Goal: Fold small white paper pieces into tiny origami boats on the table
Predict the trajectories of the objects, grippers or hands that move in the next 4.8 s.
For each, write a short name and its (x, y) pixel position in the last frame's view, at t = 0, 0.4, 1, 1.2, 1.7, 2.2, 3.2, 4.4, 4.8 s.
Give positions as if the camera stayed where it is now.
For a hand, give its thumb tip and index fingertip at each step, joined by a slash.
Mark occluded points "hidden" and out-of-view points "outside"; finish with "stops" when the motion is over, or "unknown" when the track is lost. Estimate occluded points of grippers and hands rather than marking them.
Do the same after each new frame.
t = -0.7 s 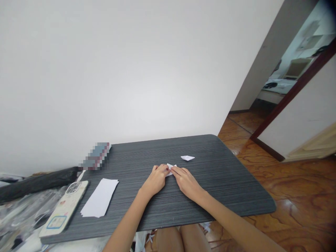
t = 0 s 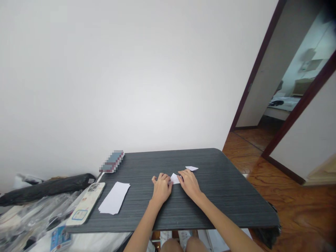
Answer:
small folded white paper: (175, 179) (175, 175) (176, 174) (176, 173) (175, 173) (175, 173) (175, 173) (177, 174) (174, 163)
left hand: (170, 181)/(172, 181) (174, 173)/(174, 173) (174, 175)/(174, 177) (173, 174)/(173, 175) (171, 174)/(171, 176) (171, 174)/(170, 176) (171, 174)/(175, 176) (177, 175)/(175, 174) (172, 163)/(173, 169)
right hand: (179, 176)/(178, 174) (176, 173)/(176, 173) (178, 173)/(177, 176) (178, 173)/(177, 174) (177, 173)/(178, 174) (178, 173)/(178, 174) (178, 173)/(177, 175) (181, 177)/(178, 174) (175, 161)/(174, 161)

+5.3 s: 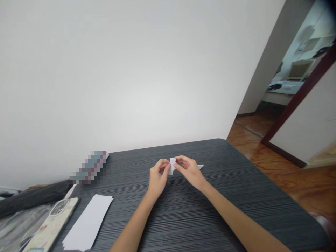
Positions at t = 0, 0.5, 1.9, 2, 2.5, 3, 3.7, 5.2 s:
small folded white paper: (172, 165) (174, 163) (176, 160) (176, 160) (177, 156) (178, 157) (179, 161) (176, 165)
right hand: (174, 164)/(173, 162) (182, 165)/(174, 162) (179, 168)/(173, 166) (178, 168)/(173, 167) (179, 166)/(176, 166) (178, 167)/(175, 167) (174, 166)/(180, 151) (184, 164)/(183, 162)

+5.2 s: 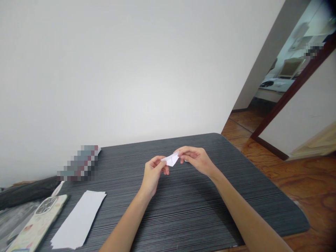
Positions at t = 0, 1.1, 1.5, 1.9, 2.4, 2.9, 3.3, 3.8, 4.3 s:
small folded white paper: (172, 160) (174, 164) (174, 163) (175, 156) (170, 152) (169, 152) (170, 155) (170, 157) (169, 159)
left hand: (168, 161)/(169, 160) (166, 162)/(168, 162) (167, 161)/(169, 161) (165, 160)/(167, 157) (164, 158)/(164, 157) (164, 158)/(162, 156) (162, 156)/(162, 157) (167, 161)/(166, 158) (165, 162)/(161, 160)

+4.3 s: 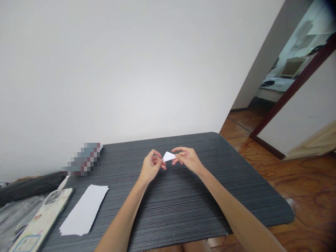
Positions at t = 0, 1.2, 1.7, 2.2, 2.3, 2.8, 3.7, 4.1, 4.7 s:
left hand: (164, 159)/(160, 157) (164, 163)/(165, 165) (171, 163)/(170, 156) (172, 163)/(170, 156) (172, 163)/(170, 156) (170, 159)/(171, 156) (171, 163)/(169, 153) (170, 163)/(170, 154) (168, 160)/(171, 156)
right hand: (174, 155)/(172, 152) (174, 157)/(175, 164) (170, 161)/(168, 158) (170, 160)/(167, 158) (170, 160)/(167, 158) (171, 158)/(168, 155) (171, 160)/(169, 161) (171, 161)/(168, 161) (169, 163)/(165, 162)

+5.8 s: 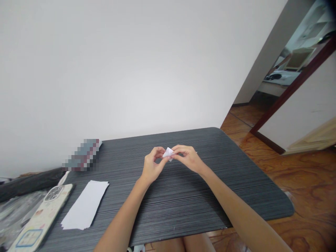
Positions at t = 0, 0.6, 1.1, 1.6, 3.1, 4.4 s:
left hand: (169, 157)/(167, 150) (169, 156)/(171, 157) (164, 152)/(165, 154) (168, 154)/(168, 158) (176, 164)/(172, 155) (169, 153)/(168, 158)
right hand: (171, 157)/(170, 158) (170, 158)/(170, 162) (169, 155)/(169, 144) (171, 153)/(170, 153) (170, 159)/(170, 161) (170, 156)/(176, 164)

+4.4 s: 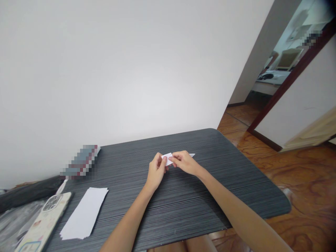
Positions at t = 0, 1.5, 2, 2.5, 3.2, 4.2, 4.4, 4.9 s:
left hand: (167, 157)/(166, 161) (168, 158)/(167, 158) (166, 158)/(165, 150) (166, 158)/(165, 152) (168, 161)/(168, 157) (163, 158)/(166, 156) stops
right hand: (168, 159)/(174, 167) (170, 158)/(172, 164) (170, 157)/(172, 161) (170, 156)/(168, 153) (170, 159)/(169, 151) (170, 156)/(170, 153) (170, 155)/(171, 154) (170, 156)/(171, 150)

